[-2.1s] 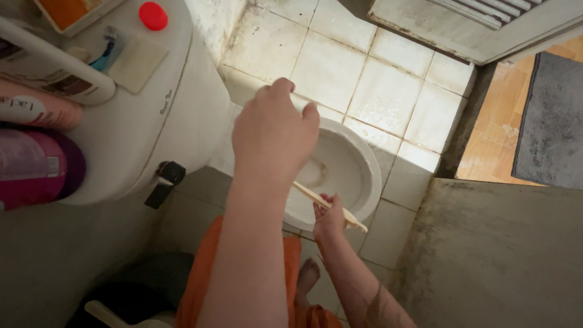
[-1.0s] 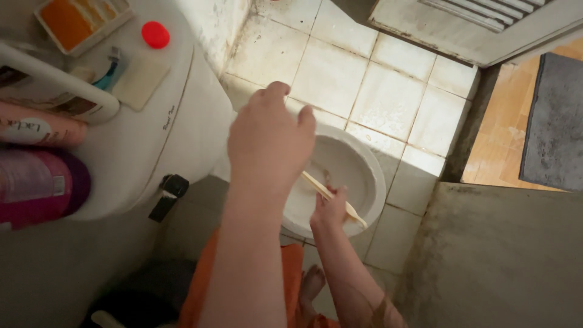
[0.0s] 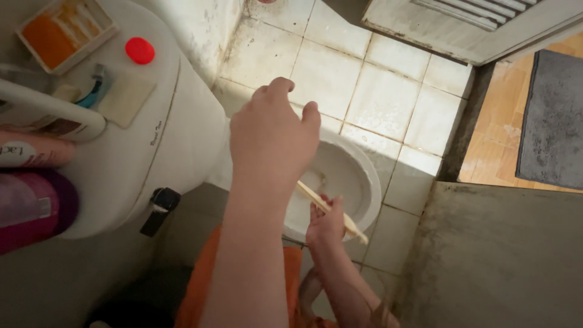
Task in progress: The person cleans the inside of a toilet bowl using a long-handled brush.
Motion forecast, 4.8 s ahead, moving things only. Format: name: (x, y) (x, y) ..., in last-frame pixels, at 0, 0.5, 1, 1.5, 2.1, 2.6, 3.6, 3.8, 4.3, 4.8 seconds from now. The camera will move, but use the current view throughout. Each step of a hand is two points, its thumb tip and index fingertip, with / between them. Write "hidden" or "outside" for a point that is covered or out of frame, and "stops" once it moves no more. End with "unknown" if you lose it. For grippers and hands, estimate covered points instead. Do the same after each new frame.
cream long-handled toilet brush: (317, 199) (306, 198) (304, 220) (315, 227) (330, 222) (334, 217) (343, 218) (340, 217) (344, 221) (349, 211)
left hand: (311, 105)/(286, 89) (310, 107)/(285, 89) (319, 110)/(296, 94) (318, 108)/(295, 90) (350, 139)/(333, 131) (358, 159)/(341, 148) (357, 180)/(346, 168) (343, 177)/(335, 165) (340, 176)/(331, 166) (340, 169)/(332, 161)
right hand: (340, 200)/(330, 203) (323, 196)/(317, 196) (311, 213)/(306, 215) (327, 221)/(322, 227) (322, 215)/(319, 220) (324, 215)/(323, 221) (330, 215)/(327, 212) (332, 213)/(333, 220) (340, 211)/(342, 217) (343, 211)/(346, 217)

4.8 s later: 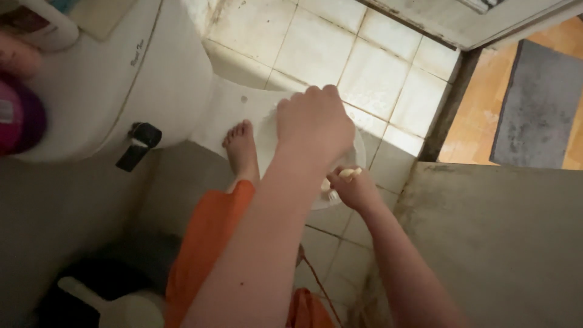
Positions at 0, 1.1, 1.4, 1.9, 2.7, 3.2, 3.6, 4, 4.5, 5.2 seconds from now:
cream long-handled toilet brush: (337, 180) (341, 181) (339, 184) (337, 184) (346, 178) (349, 174) (354, 175) (357, 164) (358, 163) (360, 156)
left hand: (334, 116)/(327, 110) (330, 110)/(322, 104) (331, 109)/(324, 106) (330, 107)/(320, 100) (333, 107)/(324, 101) (331, 102)/(324, 96) (326, 97)/(317, 91) (326, 96)/(318, 89) (325, 87)/(311, 82) (318, 80)/(299, 72)
right hand: (331, 180)/(334, 186) (336, 186)/(342, 189) (331, 190)/(338, 192) (322, 201)/(330, 203) (333, 193)/(341, 193) (340, 195)/(344, 193) (346, 198)/(351, 195) (355, 185)/(361, 184) (358, 187)/(359, 186) (360, 182)/(360, 179)

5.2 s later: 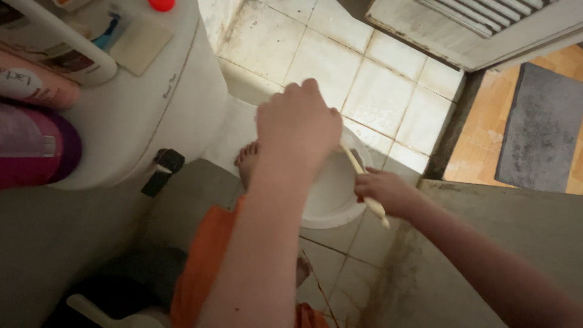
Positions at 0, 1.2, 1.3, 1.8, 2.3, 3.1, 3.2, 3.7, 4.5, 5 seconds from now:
cream long-handled toilet brush: (363, 177) (347, 156) (357, 159) (353, 192) (315, 199) (318, 233) (316, 226) (301, 195) (291, 197) (290, 198)
left hand: (327, 111)/(307, 103) (324, 104)/(302, 95) (328, 100)/(304, 92) (349, 100)/(324, 87) (330, 106)/(306, 84) (340, 104)/(313, 83) (332, 103)/(307, 82) (328, 98)/(303, 78) (318, 92)/(293, 74) (322, 90)/(296, 75)
right hand: (363, 202)/(363, 200) (337, 173)/(340, 165) (351, 160)/(353, 159) (337, 186)/(351, 188) (333, 196)/(325, 196) (318, 251)/(319, 235) (326, 245)/(329, 226) (298, 210)/(295, 211) (286, 208)/(285, 212) (286, 202)/(285, 205)

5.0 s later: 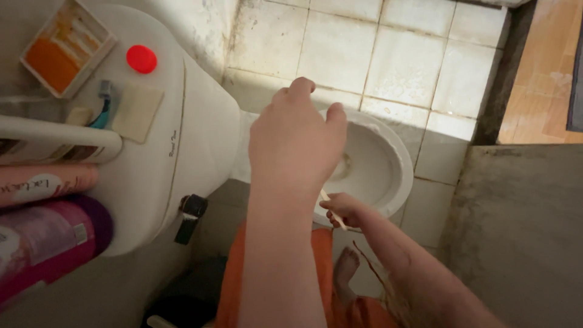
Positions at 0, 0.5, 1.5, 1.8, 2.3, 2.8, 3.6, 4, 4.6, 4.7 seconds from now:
cream long-handled toilet brush: (325, 197) (331, 196) (322, 188) (323, 193) (322, 205) (327, 211) (327, 209) (330, 190) (333, 188) (340, 189)
left hand: (333, 108)/(305, 93) (332, 107)/(304, 89) (327, 101)/(300, 85) (330, 96)/(301, 79) (344, 101)/(318, 80) (326, 100)/(298, 85) (327, 95)/(298, 78) (327, 95)/(297, 78) (328, 98)/(298, 80) (325, 100)/(297, 84)
right hand: (322, 202)/(321, 204) (332, 201)/(326, 202) (319, 195)/(318, 200) (321, 205)/(319, 208) (319, 208)/(314, 208) (328, 220)/(319, 213) (327, 221)/(319, 214) (326, 201)/(319, 199) (317, 175)/(317, 175) (326, 179)/(326, 183)

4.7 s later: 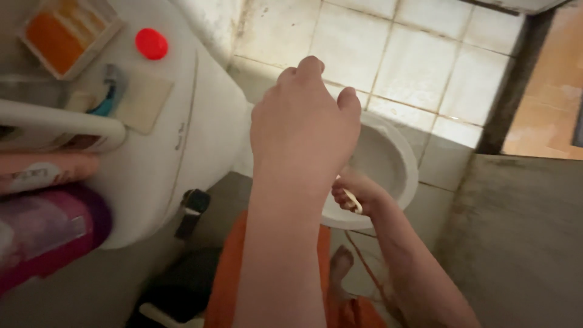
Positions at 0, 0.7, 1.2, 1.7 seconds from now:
cream long-handled toilet brush: (343, 187) (323, 216) (325, 209) (323, 208)
left hand: (342, 95)/(311, 76) (344, 94)/(311, 71) (338, 92)/(306, 72) (347, 106)/(313, 82)
right hand: (329, 176)/(328, 180) (309, 200)/(305, 198) (328, 228)/(319, 208) (319, 220)/(314, 214)

